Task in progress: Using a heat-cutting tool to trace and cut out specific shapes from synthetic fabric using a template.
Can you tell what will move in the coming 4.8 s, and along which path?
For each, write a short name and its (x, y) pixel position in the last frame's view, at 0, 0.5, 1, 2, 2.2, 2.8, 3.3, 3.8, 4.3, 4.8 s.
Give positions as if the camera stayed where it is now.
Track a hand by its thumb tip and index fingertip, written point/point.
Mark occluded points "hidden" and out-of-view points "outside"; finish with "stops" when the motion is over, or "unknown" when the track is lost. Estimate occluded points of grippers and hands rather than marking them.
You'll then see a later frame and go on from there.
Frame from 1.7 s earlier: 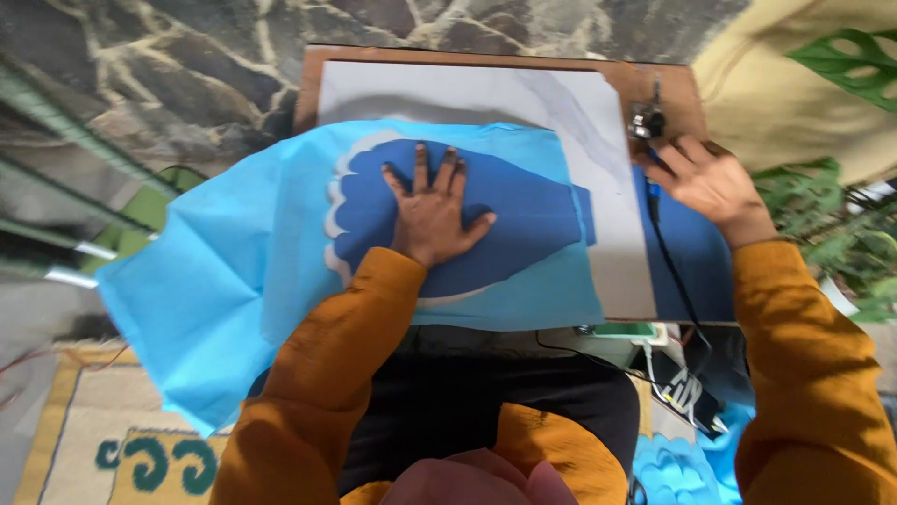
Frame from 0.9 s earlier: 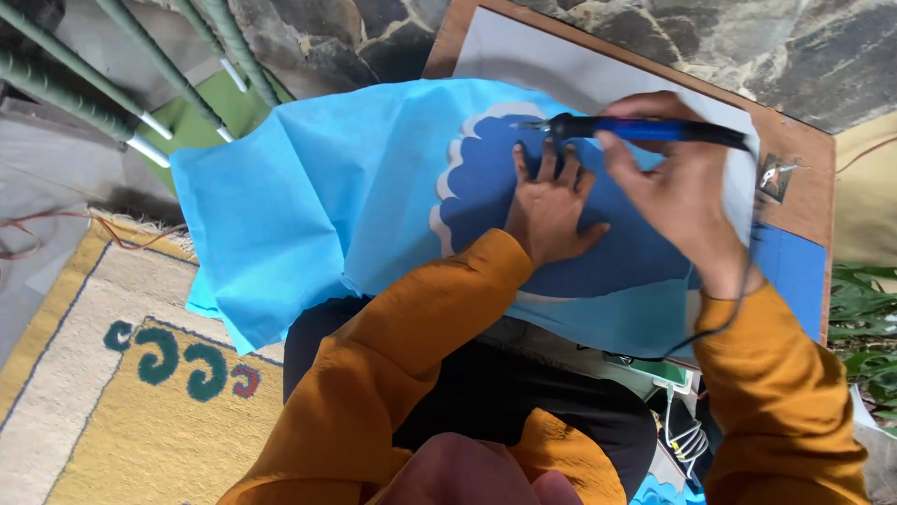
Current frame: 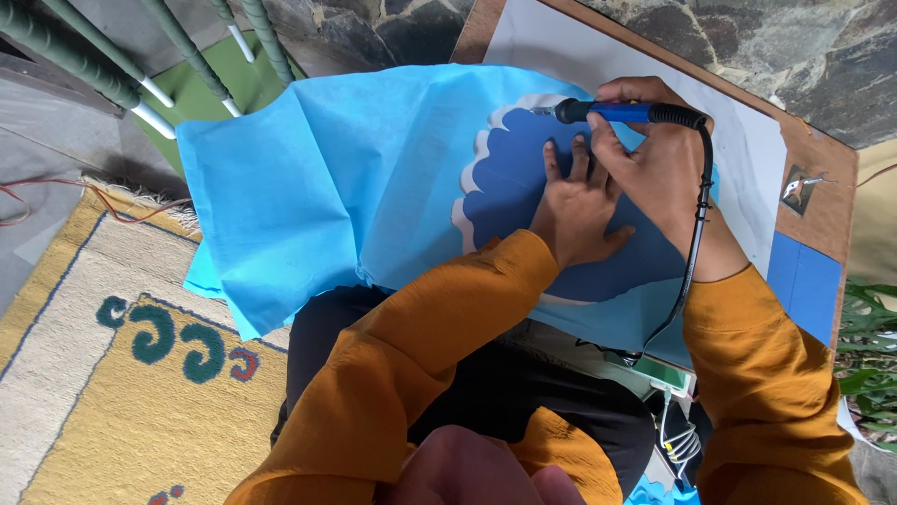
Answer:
blue and black heat-cutting tool: (619, 112) (624, 108) (634, 105) (644, 108) (628, 105) (642, 103) outside (835, 228) (808, 238) (808, 238)
left hand: (634, 233)/(631, 152) (632, 232)/(626, 153) (632, 233)/(616, 164) (632, 234)/(614, 166) (632, 233)/(617, 162) (633, 234)/(614, 167) (636, 233)/(616, 168) (635, 235)/(617, 170) (631, 225)/(613, 172) (612, 247)/(611, 181)
right hand: (596, 117)/(601, 96) (603, 114)/(607, 91) (613, 111)/(620, 91) (621, 112)/(631, 95) (607, 110)/(613, 92) (621, 106)/(629, 90) outside (842, 244)/(821, 245) (838, 230)/(819, 205) (548, 93)/(552, 94)

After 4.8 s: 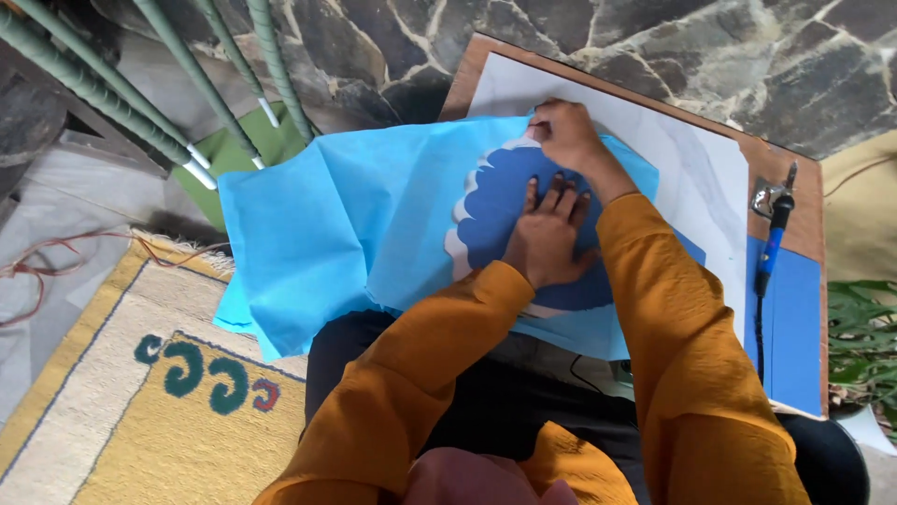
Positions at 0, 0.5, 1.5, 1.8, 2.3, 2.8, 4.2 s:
dark blue scalloped petal template: (568, 231) (568, 231) (561, 224) (595, 216) (725, 146) (708, 237) (613, 397)
large light blue fabric sheet: (376, 224) (373, 223) (354, 209) (352, 208) (353, 202) (359, 229) (345, 236)
left hand: (595, 256)/(586, 198) (596, 253)/(583, 194) (435, 223)/(442, 200) (448, 210)/(457, 183) (473, 236)/(474, 197) (478, 252)/(507, 222) outside/(580, 450)
right hand: (528, 131)/(531, 131) (516, 127)/(532, 123) (553, 196)/(569, 150) (629, 163)/(653, 157) outside outside outside

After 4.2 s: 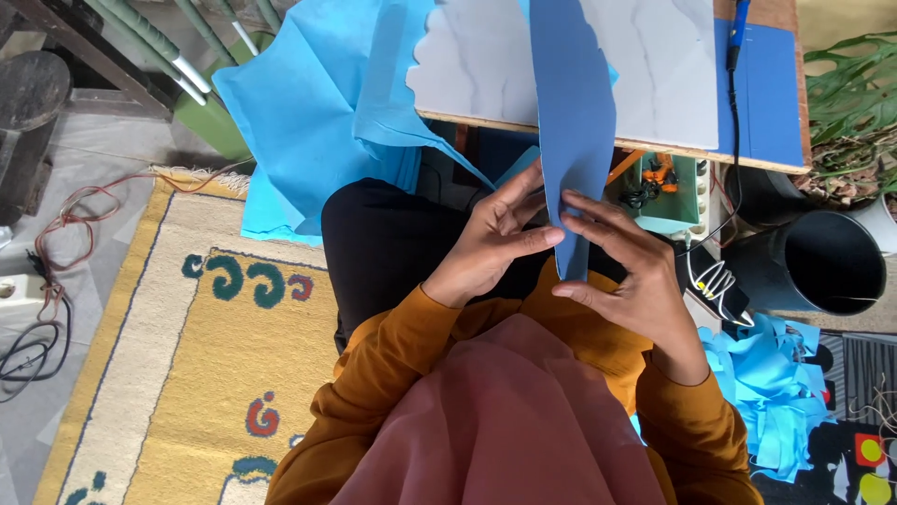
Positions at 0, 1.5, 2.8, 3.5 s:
dark blue scalloped petal template: (575, 112) (581, 122) (557, 115) (696, 38)
left hand: (559, 238)/(550, 156) (568, 263)/(562, 161) (510, 211)/(498, 165) (492, 173)/(487, 133)
right hand: (548, 290)/(562, 218) (565, 297)/(574, 220) (511, 223)/(510, 210) outside/(827, 6)

